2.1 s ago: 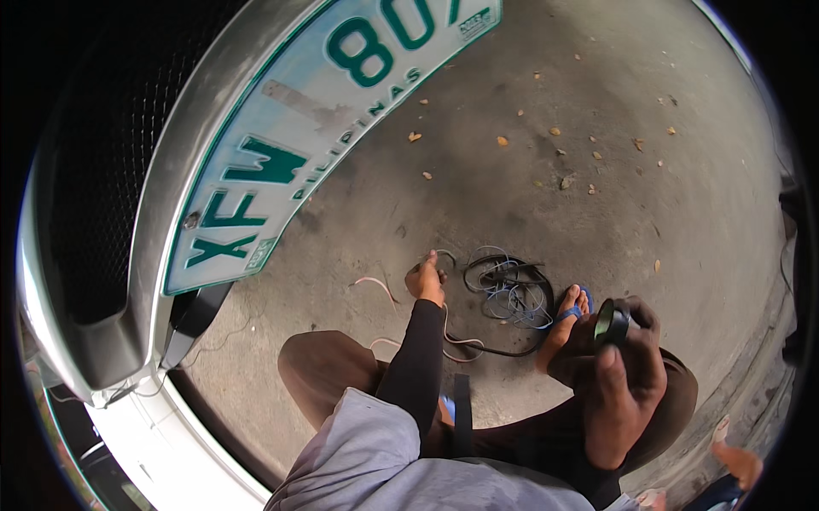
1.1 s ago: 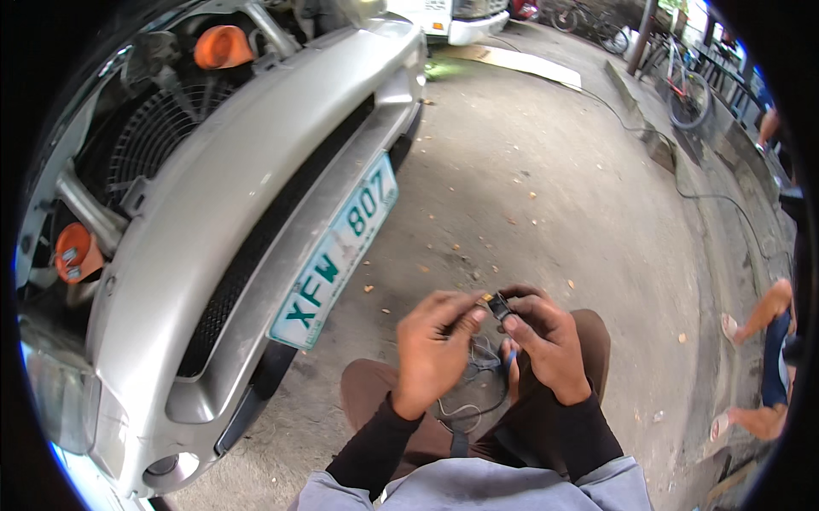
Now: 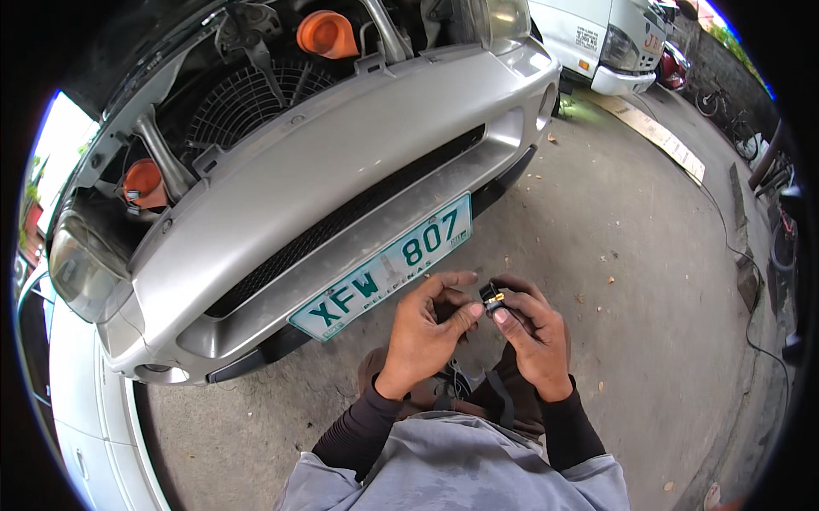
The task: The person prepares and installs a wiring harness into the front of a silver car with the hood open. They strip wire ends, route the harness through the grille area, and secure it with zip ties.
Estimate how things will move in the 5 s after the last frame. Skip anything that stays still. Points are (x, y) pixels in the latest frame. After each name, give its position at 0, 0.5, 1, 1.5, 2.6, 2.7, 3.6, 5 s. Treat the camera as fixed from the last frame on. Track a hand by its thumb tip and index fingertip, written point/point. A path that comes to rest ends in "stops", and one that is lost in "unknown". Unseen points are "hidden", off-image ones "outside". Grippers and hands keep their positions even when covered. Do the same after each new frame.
black electrical tape roll: (493, 301) (496, 300) (513, 310) (515, 306) (528, 290) (523, 292) (530, 305) (518, 304)
blue and gray wire with terminals: (458, 379) (461, 367) (474, 370) (479, 365) (491, 363) (505, 344) (506, 340) (490, 357)
left hand: (478, 306)/(472, 280) (479, 291)/(477, 284) (494, 297)/(497, 286) (494, 297)/(500, 282) (509, 310)/(514, 298) (511, 309)/(511, 297) (505, 304)/(511, 295) (499, 298)/(504, 279)
right hand: (495, 312)/(494, 302) (499, 315)/(496, 307) (502, 335)/(509, 317) (501, 334)/(510, 314) (520, 317)/(531, 287) (516, 313)/(526, 291) (522, 322)/(524, 311) (508, 319)/(511, 287)

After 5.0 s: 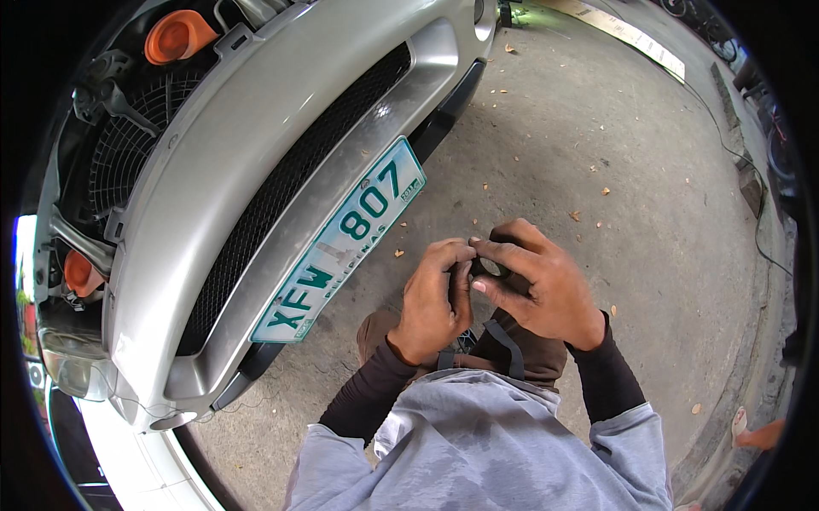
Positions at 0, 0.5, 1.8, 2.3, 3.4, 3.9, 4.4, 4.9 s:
blue and gray wire with terminals: (466, 340) (455, 337) hidden (455, 281) (473, 281) (477, 281) hidden hidden
left hand: (466, 262)/(465, 241) (469, 264)/(475, 256) (436, 301)/(439, 298) (441, 288)/(440, 279) (467, 284)/(465, 266) (475, 289)/(475, 274) (464, 298)/(479, 281) (472, 284)/(474, 275)
right hand: (481, 287)/(479, 246) (480, 288)/(490, 253) (487, 274)/(490, 264) (478, 280)/(476, 269) (480, 307)/(476, 294) (486, 286)/(487, 279) (484, 288)/(479, 297) (479, 308)/(483, 293)

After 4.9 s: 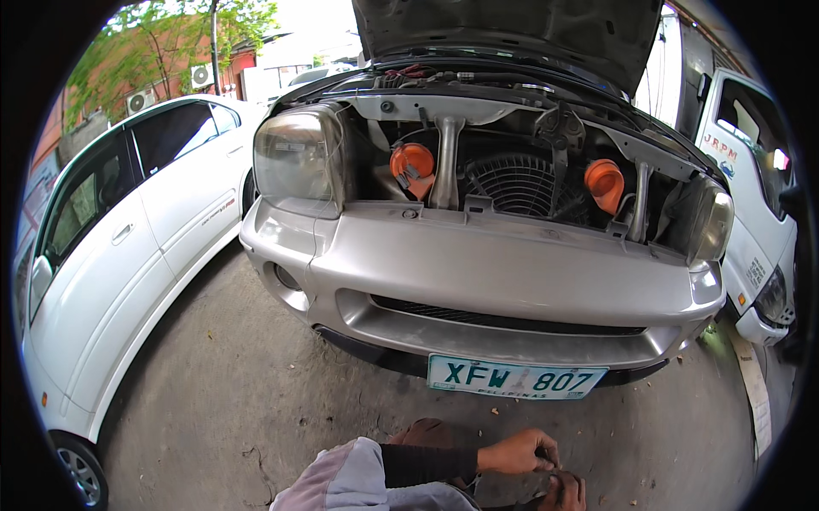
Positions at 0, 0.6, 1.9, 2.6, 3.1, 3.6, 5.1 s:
blue and gray wire with terminals: hidden hidden (588, 450) (449, 463) (458, 453) (516, 422) (590, 448)
black corrugated wire loom: hidden hidden hidden (393, 502) outside (520, 480) (579, 473)
left hand: (549, 468)/(554, 465) (563, 468)/(572, 461) (581, 447)/(587, 442) (347, 336)/(408, 341) (201, 360)/(262, 336) (498, 438)/(507, 429) (559, 459)/(562, 453)
right hand: (550, 480)/(557, 475) (577, 469)/(570, 467) (620, 431)/(616, 423) (457, 473)/(461, 471) (461, 479)/(463, 479) (527, 464)/(523, 455) (562, 466)/(573, 459)

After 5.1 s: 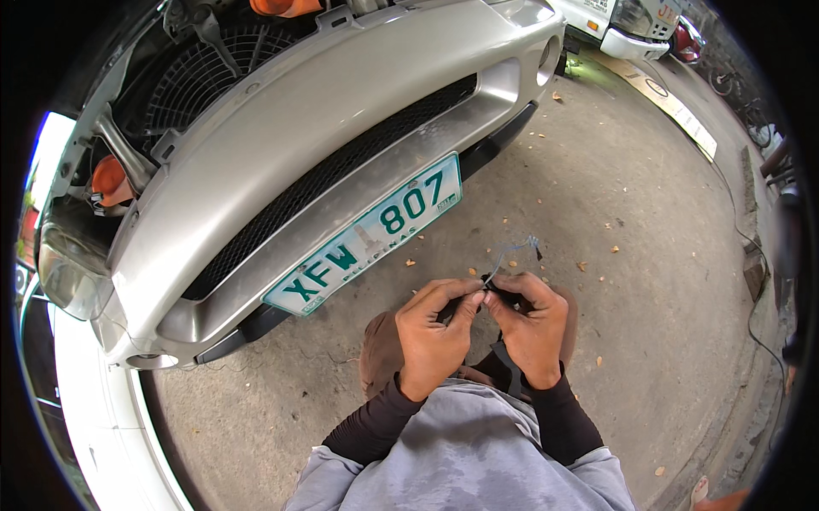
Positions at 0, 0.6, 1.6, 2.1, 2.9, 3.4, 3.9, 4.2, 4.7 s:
blue and gray wire with terminals: (504, 255) (506, 252) (497, 255) (445, 249) (453, 330) (459, 339) (466, 348) (469, 354) (471, 357)
black corrugated wire loom: (509, 299) (512, 303) (503, 303) (497, 290) (516, 300) (486, 273) (513, 250) (518, 267) (519, 265)
left hand: (475, 294)/(474, 284) (480, 294)/(479, 285) (488, 287)/(488, 272) (482, 266)/(481, 257) (477, 362)/(479, 362) (478, 362)/(474, 361) (493, 335)/(492, 335) (496, 336)/(494, 332) (496, 329)/(495, 323)
right hand: (488, 296)/(494, 281) (494, 298)/(498, 282) (507, 304)/(495, 278) (499, 284)/(502, 271) (482, 355)/(487, 349) (490, 350)/(488, 345) (503, 327)/(513, 324) (506, 323)/(511, 319) (507, 323)/(511, 315)

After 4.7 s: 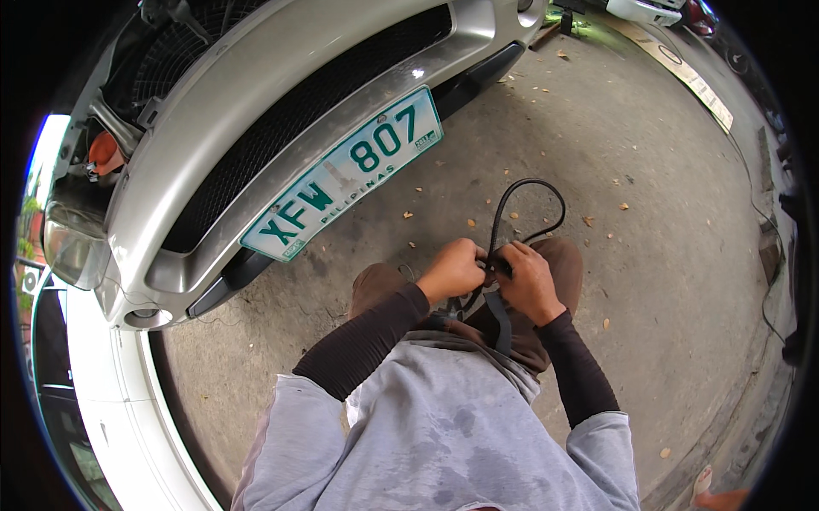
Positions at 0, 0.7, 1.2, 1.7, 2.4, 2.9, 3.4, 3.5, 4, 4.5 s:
blue and gray wire with terminals: (461, 307) (472, 293) hidden hidden (295, 20) (218, 7) outside outside hidden hidden
black corrugated wire loom: (507, 204) (530, 214) (529, 216) (540, 211) (446, 145) (289, 87) (199, 47) (203, 44) (209, 44) (212, 36)
left hand: (487, 276)/(487, 270) (490, 264)/(490, 260) (498, 258)/(496, 255) (504, 260)/(502, 257) (364, 108)/(343, 63) (211, 6)/(220, 6) outside outside (201, 5)/outside (202, 3)/outside
right hand: (498, 269)/(502, 261) (502, 263)/(510, 255) (504, 259)/(509, 251) (516, 256)/(525, 236) (446, 155)/(463, 140) (325, 120)/(341, 102) outside outside outside outside

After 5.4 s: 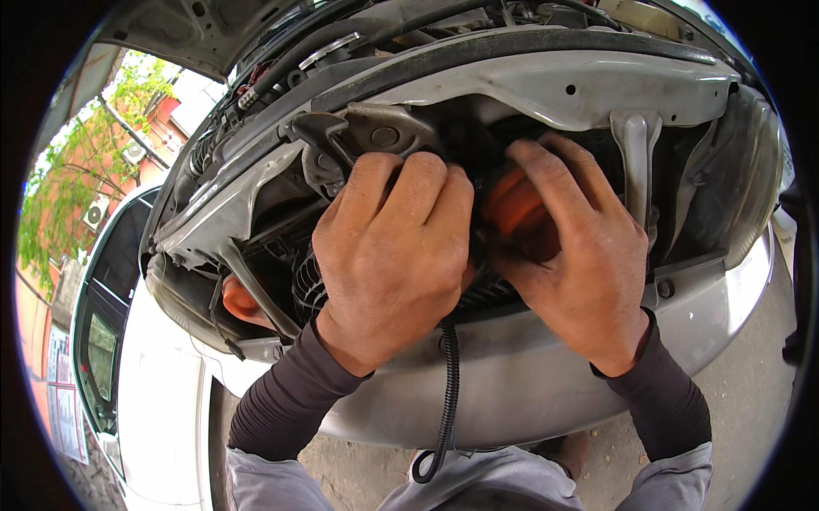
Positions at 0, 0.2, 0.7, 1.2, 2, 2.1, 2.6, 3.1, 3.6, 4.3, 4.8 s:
blue and gray wire with terminals: hidden (462, 447) hidden hidden (457, 463) (459, 460) (460, 457) (458, 446) (454, 432) (462, 452) (466, 442)
black corrugated wire loom: (452, 390) (443, 382) (460, 382) (454, 382) (461, 405) (464, 403) (471, 397) (477, 394) (473, 392) (468, 381) (468, 375)
left hand: (440, 227)/(450, 178) (434, 216)/(450, 166) (437, 201)/(447, 157) (446, 205)/(458, 165) (432, 234)/(418, 196) (427, 220)/(417, 196) (431, 216)/(428, 210) (443, 207)/(434, 194) (411, 197)/(414, 176) (463, 169)/(452, 155) (461, 159)/(458, 149)
right hand: (505, 237)/(516, 146) (505, 235)/(515, 146) (509, 242)/(514, 147) (516, 240)/(522, 142) (494, 180)/(468, 157) (494, 185)/(473, 161) (497, 179)/(493, 146) (530, 160)/(511, 138) (550, 161)/(534, 132) (505, 212)/(528, 131) (503, 213)/(522, 138)

